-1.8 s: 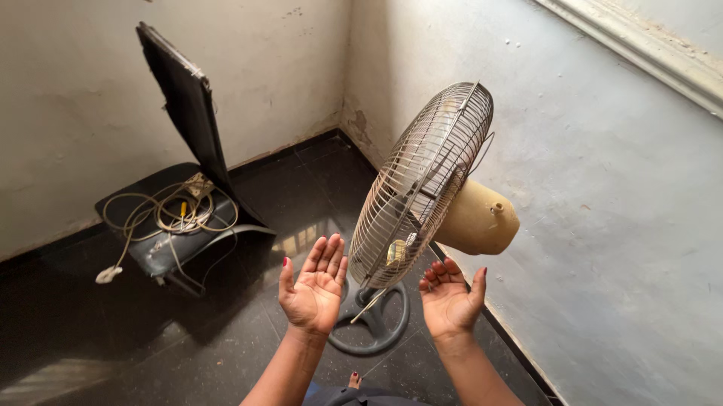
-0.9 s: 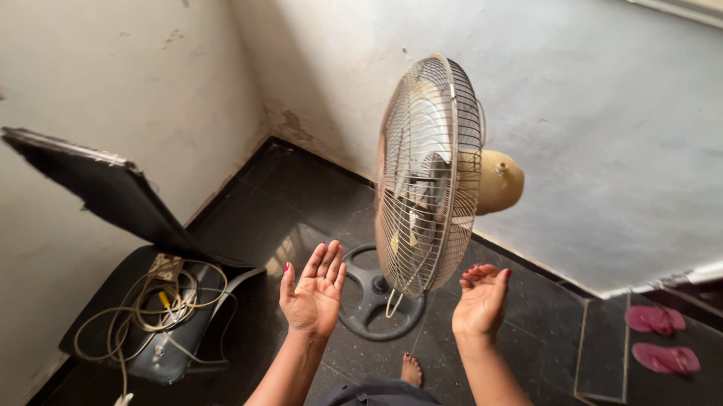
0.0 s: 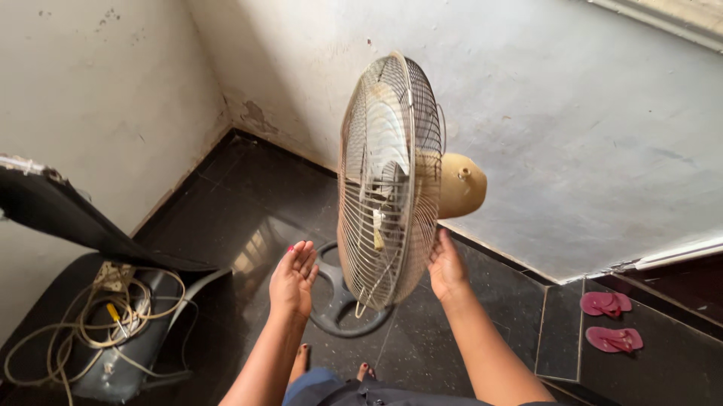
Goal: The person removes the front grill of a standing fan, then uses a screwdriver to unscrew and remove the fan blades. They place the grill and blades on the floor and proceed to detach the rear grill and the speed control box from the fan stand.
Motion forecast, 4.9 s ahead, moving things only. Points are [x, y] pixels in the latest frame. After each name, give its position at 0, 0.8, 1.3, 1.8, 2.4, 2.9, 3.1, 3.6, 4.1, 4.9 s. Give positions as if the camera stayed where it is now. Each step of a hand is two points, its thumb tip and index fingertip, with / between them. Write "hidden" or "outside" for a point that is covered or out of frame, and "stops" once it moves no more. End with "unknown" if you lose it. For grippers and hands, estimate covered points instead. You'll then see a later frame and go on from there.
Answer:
round wire front fan grill: [373, 186] [386, 200] [382, 193] [383, 168] [383, 180] [386, 186] [391, 188] [393, 192] [401, 172] [399, 165]
standing fan with beige motor: [434, 186] [435, 193] [426, 179] [417, 145] [420, 154] [405, 146] [403, 147] [402, 153] [412, 142] [415, 138]
left hand: [291, 252]/[302, 245] [336, 147]/[334, 140] [340, 169]/[326, 143] [328, 165]/[313, 139] [294, 92]/[310, 100] [269, 124]/[282, 129] [267, 142]/[278, 144] [271, 146]/[277, 142] [286, 155]/[286, 149] [309, 195]/[297, 184]
right hand: [444, 229]/[427, 228] [446, 193]/[435, 191] [442, 173]/[426, 173] [437, 135]/[415, 143] [442, 134]/[422, 141] [440, 130]/[422, 137] [438, 126]/[421, 134] [440, 129]/[427, 136] [538, 199]/[525, 183] [547, 269]/[573, 274]

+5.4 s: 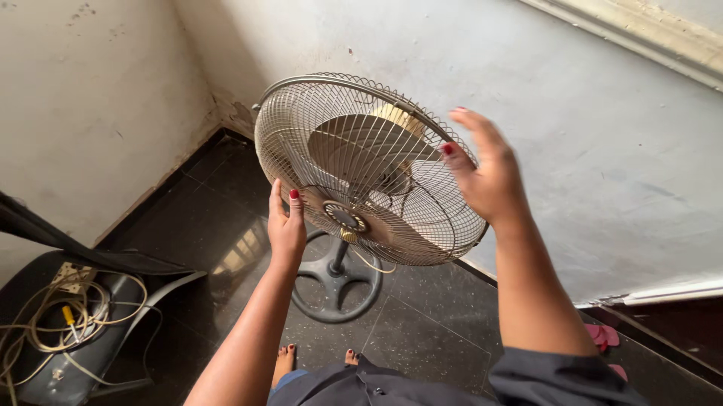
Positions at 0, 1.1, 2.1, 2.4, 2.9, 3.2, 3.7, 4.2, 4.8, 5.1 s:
round wire front fan grill: [364, 178] [380, 190] [388, 200] [389, 200] [378, 198] [385, 196] [362, 188] [359, 182] [356, 185] [337, 178]
standing fan with beige motor: [390, 152] [389, 161] [398, 171] [396, 171] [389, 167] [393, 166] [379, 158] [375, 153] [375, 160] [363, 153]
left hand: [295, 196]/[278, 183] [265, 111]/[280, 115] [262, 116]/[266, 119] [261, 119]/[266, 120] [247, 99]/[254, 106] [256, 101]/[261, 104] [238, 90]/[244, 94] [231, 90]/[236, 95] [229, 91]/[232, 95] [216, 89]/[218, 87]
right hand: [442, 147]/[454, 118] [413, 151]/[437, 127] [570, 260]/[568, 279] [535, 225]/[509, 223] [498, 221]/[473, 212] [505, 216]/[486, 203] [389, 127]/[416, 121] [355, 118]/[382, 101] [488, 158]/[488, 170] [478, 239]/[463, 260]

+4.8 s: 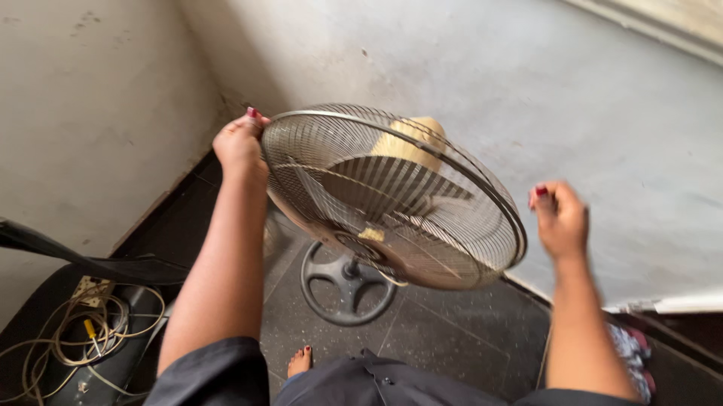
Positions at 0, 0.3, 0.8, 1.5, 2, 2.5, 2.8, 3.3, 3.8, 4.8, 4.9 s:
round wire front fan grill: [384, 205] [364, 197] [373, 192] [382, 205] [385, 214] [347, 261] [316, 303] [256, 356] [219, 393] outside outside
standing fan with beige motor: [401, 175] [382, 166] [388, 160] [397, 163] [409, 172] [415, 167] stops
left hand: [252, 111]/[256, 116] [238, 109]/[240, 107] [256, 110]/[260, 111] [256, 122]/[260, 121] [245, 127]/[254, 128] [202, 189]/[211, 190] [154, 250]/[165, 251] [72, 400]/[70, 386] outside outside outside
right hand: [541, 191]/[536, 200] [515, 263]/[497, 284] [517, 264]/[504, 285] [520, 274]/[511, 277] [527, 280]/[522, 297] [492, 300]/[478, 314] [452, 303]/[451, 315] [379, 308]/[374, 309] [312, 359]/[317, 321] [156, 310]/[159, 322] [154, 319]/[159, 320]

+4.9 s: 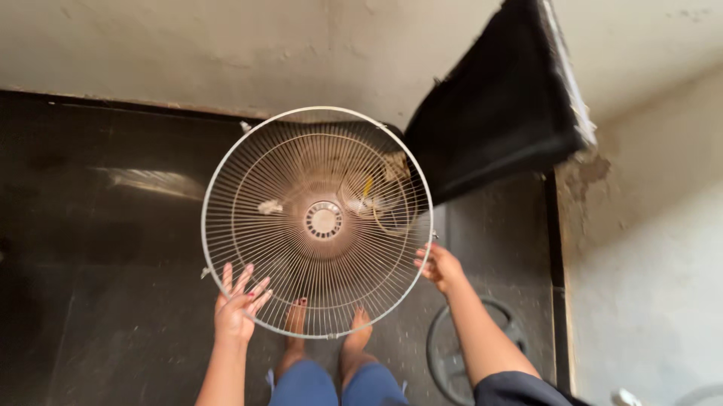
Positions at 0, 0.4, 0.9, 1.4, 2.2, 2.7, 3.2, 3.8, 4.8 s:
round wire front fan grill: [320, 222] [295, 179] [311, 181] [328, 166] [310, 158] [312, 139] stops
yellow-handled screwdriver: [367, 191] [364, 184] [407, 186] [364, 172] [337, 175] [337, 233] outside outside outside
grey three-blade fan propeller: outside outside outside outside outside outside outside outside [587, 376]
left hand: [251, 298]/[228, 263] [241, 240]/[222, 214] [251, 228]/[236, 204] [266, 196]/[253, 181] [253, 187]/[240, 185] [338, 220]/[349, 215] outside outside [692, 381]/[704, 364]
right hand: [429, 242]/[423, 243] [362, 197]/[367, 198] [404, 207]/[400, 209] [375, 195]/[373, 196] [352, 200]/[343, 205] [352, 266]/[343, 264] outside outside outside

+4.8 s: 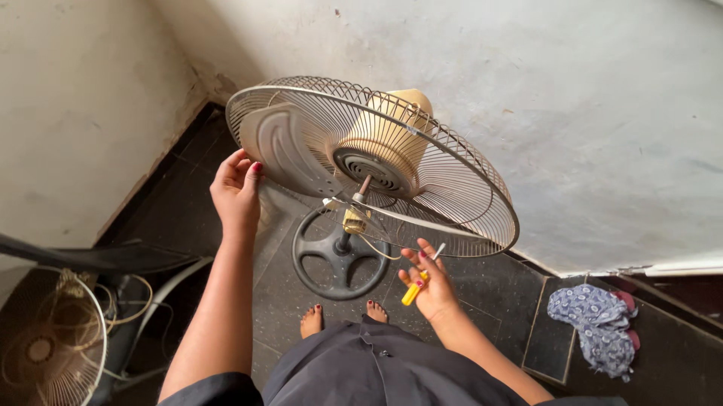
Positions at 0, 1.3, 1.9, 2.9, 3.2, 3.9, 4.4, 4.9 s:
yellow-handled screwdriver: [419, 281] [447, 246] [441, 240] [378, 205] [382, 199] [381, 194] [376, 194] [374, 194]
left hand: [257, 165]/[247, 149] [343, 212]/[335, 208] [373, 218]/[350, 204] [366, 220]/[352, 207] stops
right hand: [422, 255]/[421, 242] [440, 244]/[439, 232] [437, 244]/[438, 232] [411, 215]/[395, 202] [403, 197]/[402, 196] [380, 203]/[398, 194] [381, 201]/[397, 191] [380, 200]/[394, 188]

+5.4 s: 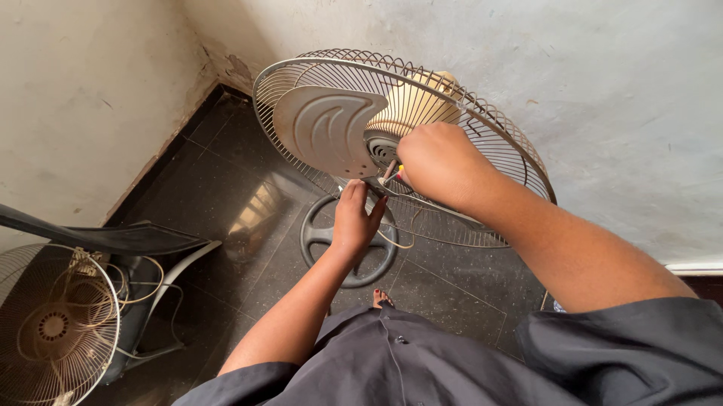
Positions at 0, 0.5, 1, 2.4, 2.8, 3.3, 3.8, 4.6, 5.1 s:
right hand: [403, 177]/[417, 166] [404, 168]/[429, 167] [406, 172]/[413, 170] [406, 171]/[399, 165] [396, 189]/[389, 172] [409, 166]/[388, 154] [409, 163]/[384, 149] [412, 165]/[395, 153] [406, 169]/[394, 159]

